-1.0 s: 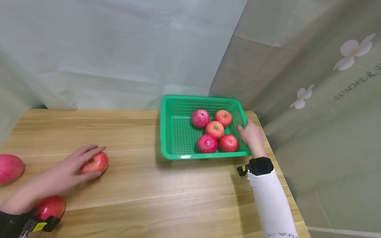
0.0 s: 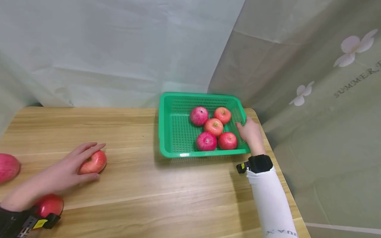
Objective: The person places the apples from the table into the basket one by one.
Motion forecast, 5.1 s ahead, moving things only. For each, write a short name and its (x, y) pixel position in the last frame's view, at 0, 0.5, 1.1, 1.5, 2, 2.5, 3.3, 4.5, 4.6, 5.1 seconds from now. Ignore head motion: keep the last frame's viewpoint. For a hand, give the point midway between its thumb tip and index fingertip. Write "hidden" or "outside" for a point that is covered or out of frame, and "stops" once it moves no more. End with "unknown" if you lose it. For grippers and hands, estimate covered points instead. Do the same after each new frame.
orange-red apple: (92, 162) (94, 162) (94, 163) (95, 163) (97, 163) (100, 157) (143, 139) (180, 130) (182, 129) (186, 127)
left hand: (95, 161) (98, 163) (96, 165) (96, 165) (97, 163) (99, 157) (132, 139) (170, 130) (172, 129) (180, 129)

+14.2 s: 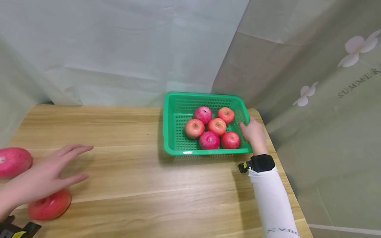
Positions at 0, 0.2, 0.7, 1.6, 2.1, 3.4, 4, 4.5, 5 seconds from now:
bright red apple: (50, 204) (50, 204) (50, 204) (48, 204) (48, 203) (55, 197) (60, 192) (69, 183) (93, 169)
left hand: (84, 162) (78, 171) (64, 194) (60, 206) (58, 206) (62, 199) (66, 194) (73, 185) (93, 171)

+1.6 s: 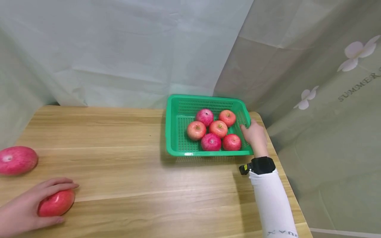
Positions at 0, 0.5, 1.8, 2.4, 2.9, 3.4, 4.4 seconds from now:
bright red apple: (55, 201) (55, 200) (62, 195) (67, 190) (76, 181) (99, 167) (151, 137)
left hand: (65, 204) (63, 205) (67, 197) (71, 192) (78, 184) (97, 171) (144, 143)

